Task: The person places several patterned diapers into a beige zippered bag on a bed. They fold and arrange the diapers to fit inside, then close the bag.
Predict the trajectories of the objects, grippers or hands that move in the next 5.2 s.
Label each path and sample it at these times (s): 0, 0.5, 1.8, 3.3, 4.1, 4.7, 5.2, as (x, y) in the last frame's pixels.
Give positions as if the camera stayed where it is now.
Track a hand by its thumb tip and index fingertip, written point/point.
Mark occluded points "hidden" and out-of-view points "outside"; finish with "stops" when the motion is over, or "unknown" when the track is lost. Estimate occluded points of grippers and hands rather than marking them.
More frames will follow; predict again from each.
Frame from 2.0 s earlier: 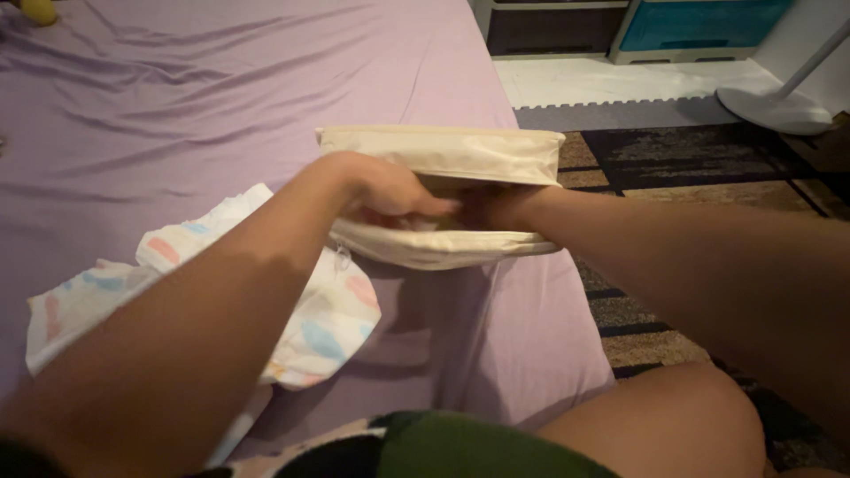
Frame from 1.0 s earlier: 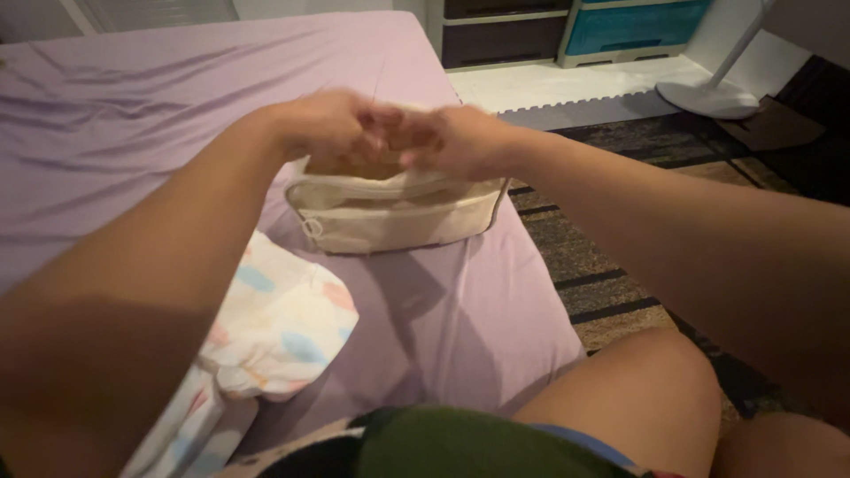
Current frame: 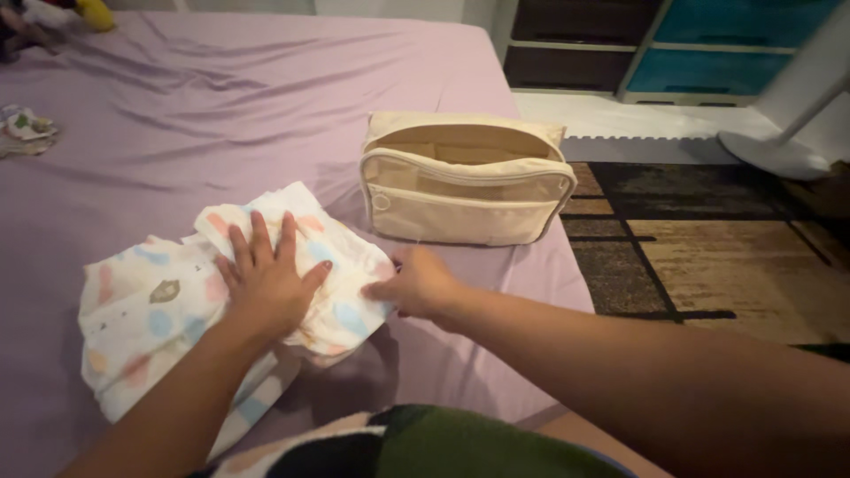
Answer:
patterned white diaper: (308, 272) (323, 270) (490, 185) hidden hidden hidden hidden
patterned white diaper: hidden hidden (330, 283) (330, 283) (283, 273) (289, 259) (415, 86)
left hand: (330, 268)/(289, 207) (307, 248)/(310, 224) (439, 190)/(428, 183) (313, 245)/(361, 231) (298, 257)/(331, 232) (258, 233)/(281, 200) (386, 82)/(395, 47)
right hand: (366, 293)/(376, 278) (398, 212)/(395, 206) (533, 194)/(513, 182) (391, 257)/(393, 229) (331, 279)/(350, 280) (333, 262)/(344, 240) (504, 114)/(518, 92)

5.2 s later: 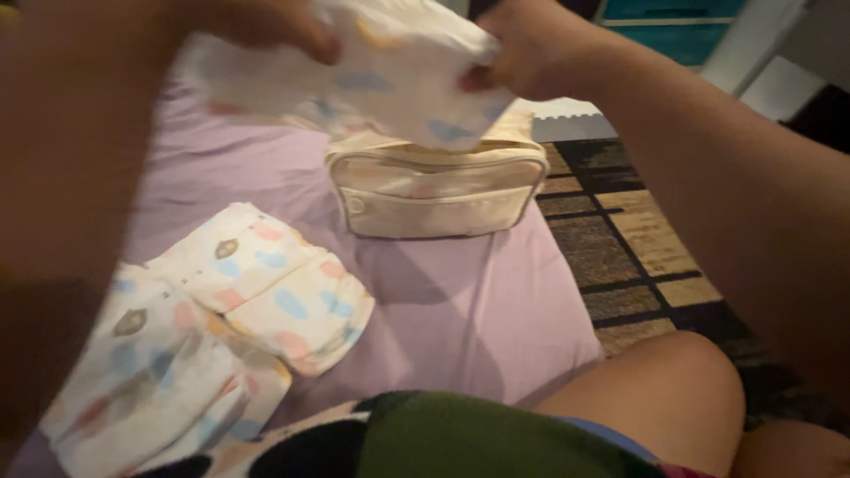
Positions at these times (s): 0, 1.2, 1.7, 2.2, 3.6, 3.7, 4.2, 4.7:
patterned white diaper: (359, 73) (455, 190) (453, 179) hidden hidden hidden hidden hidden
patterned white diaper: (270, 285) (270, 285) (270, 285) (270, 285) (278, 281) (285, 274) (305, 176) (449, 119)
left hand: (336, 72)/(342, 34) (407, 190)/(421, 191) (413, 199)/(406, 195) (455, 163)/(446, 159) (286, 245)/(292, 216) (292, 237)/(303, 211) (290, 159)/(279, 150) (409, 113)/(428, 87)
right hand: (462, 95)/(473, 71) (488, 201)/(488, 202) (489, 200)/(487, 189) (465, 134)/(457, 115) (326, 286)/(340, 265) (336, 269)/(349, 250) (411, 177)/(408, 145) (507, 133)/(505, 114)

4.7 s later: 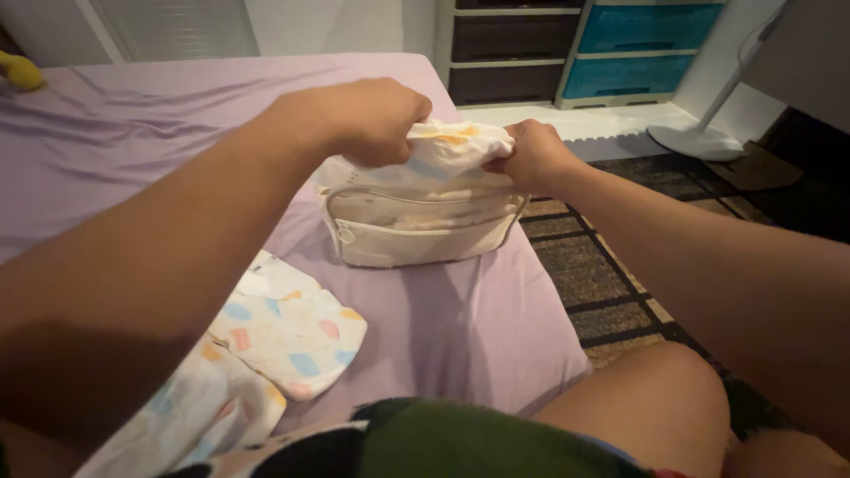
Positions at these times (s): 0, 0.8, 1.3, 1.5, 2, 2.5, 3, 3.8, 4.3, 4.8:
patterned white diaper: (432, 157) (430, 197) (435, 192) (429, 199) (426, 203) (448, 208) (431, 223) (432, 217) (429, 209) hidden
left hand: (395, 152)/(411, 127) (396, 216)/(382, 210) (387, 219)/(384, 215) (387, 223)/(383, 221) (376, 234)/(371, 238) (414, 257)/(427, 225) (400, 200)/(413, 170) (394, 269)/(405, 258) (403, 216)/(406, 210) (370, 188)/(365, 168)
right hand: (488, 167)/(485, 149) (456, 204)/(449, 192) (464, 199)/(456, 186) (459, 206)/(461, 197) (459, 220)/(456, 201) (474, 214)/(469, 205) (456, 252)/(435, 209) (442, 250)/(437, 214) (437, 220)/(421, 197) (427, 192)/(434, 166)

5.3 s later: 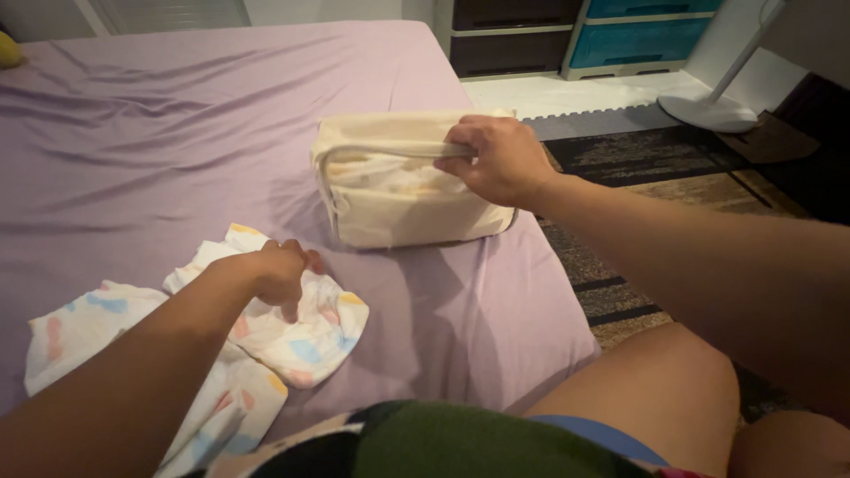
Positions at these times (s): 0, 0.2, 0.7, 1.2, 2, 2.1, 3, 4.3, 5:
beige zippered bag: (417, 182) (415, 188) (439, 200) (439, 200) (436, 203) (432, 203) (431, 189) (424, 183) (423, 183)
patterned white diaper: (282, 312) (282, 312) (293, 238) (345, 165) (408, 177) (412, 183) (445, 184) (479, 174) (443, 171)
left hand: (285, 321)/(317, 271) (289, 319)/(325, 263) (301, 229)/(306, 192) (338, 164)/(329, 103) (441, 146)/(438, 172) (453, 160)/(445, 167) (395, 201)/(397, 189) (476, 191)/(488, 158) (451, 175)/(464, 158)
right hand: (440, 169)/(451, 158) (427, 179)/(449, 168) (410, 161)/(413, 125) (407, 136)/(405, 98) (490, 186)/(477, 171) (495, 188)/(489, 180) (491, 189)/(470, 181) (506, 109)/(489, 129) (480, 110)/(472, 117)

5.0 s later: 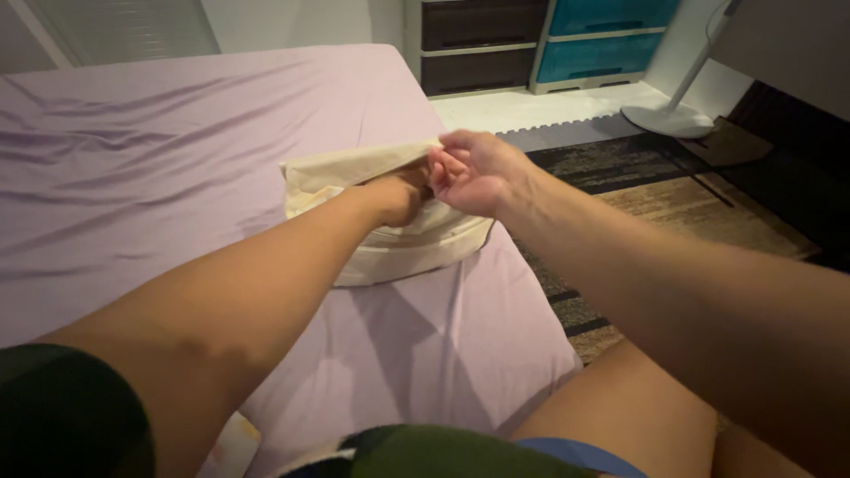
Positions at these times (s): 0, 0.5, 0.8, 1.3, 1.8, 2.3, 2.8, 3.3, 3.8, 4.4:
beige zippered bag: (390, 215) (385, 211) (388, 213) (367, 210) (372, 209) (371, 211) (362, 218) (356, 222) (366, 223) (367, 225)
patterned white diaper: (413, 199) (390, 197) (390, 197) (352, 185) hidden hidden hidden hidden hidden hidden
left hand: (422, 201)/(435, 184) (320, 199)/(319, 199) (300, 210)/(303, 208) (437, 227)/(426, 206) (454, 224)/(444, 199) (472, 205)/(454, 171) (471, 180)/(462, 185) (438, 172)/(436, 177) (244, 205)/(250, 211) (338, 199)/(280, 222)
right hand: (446, 139)/(438, 146) (455, 175)/(443, 168) (493, 186)/(485, 178) (454, 195)/(452, 187) (480, 190)/(475, 184) (481, 192)/(481, 209) (482, 201)/(479, 193) (463, 224)/(471, 216) (478, 225)/(485, 219) (466, 251)/(467, 255)

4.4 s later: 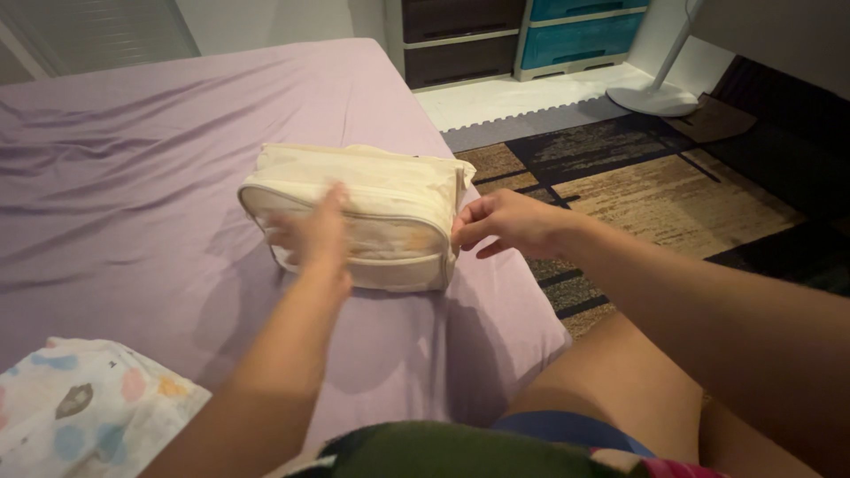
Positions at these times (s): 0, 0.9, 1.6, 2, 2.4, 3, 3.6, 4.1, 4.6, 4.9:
beige zippered bag: (356, 216) (388, 193) (358, 214) (352, 185) (352, 206) (367, 221) (364, 229) (363, 238) stops
patterned white diaper: (93, 409) (93, 409) (93, 409) (93, 409) (93, 409) (93, 409) (91, 470) hidden (197, 316) (333, 138)
left hand: (327, 193)/(270, 220) (339, 178)/(336, 155) (424, 264)/(383, 246) (353, 251)/(343, 248) (285, 278)/(287, 267) (273, 238)/(272, 240) (143, 399)/(188, 369) (177, 364)/(164, 351) (219, 299)/(213, 268) (284, 152)/(277, 114)
right hand: (457, 237)/(458, 241) (494, 145)/(492, 133) (372, 188)/(373, 144) (436, 202)/(401, 164) (402, 226)/(387, 213) (385, 244)/(379, 237) (353, 261)/(328, 251) (257, 378)/(266, 323) (337, 224)/(312, 187) (388, 108)/(393, 75)

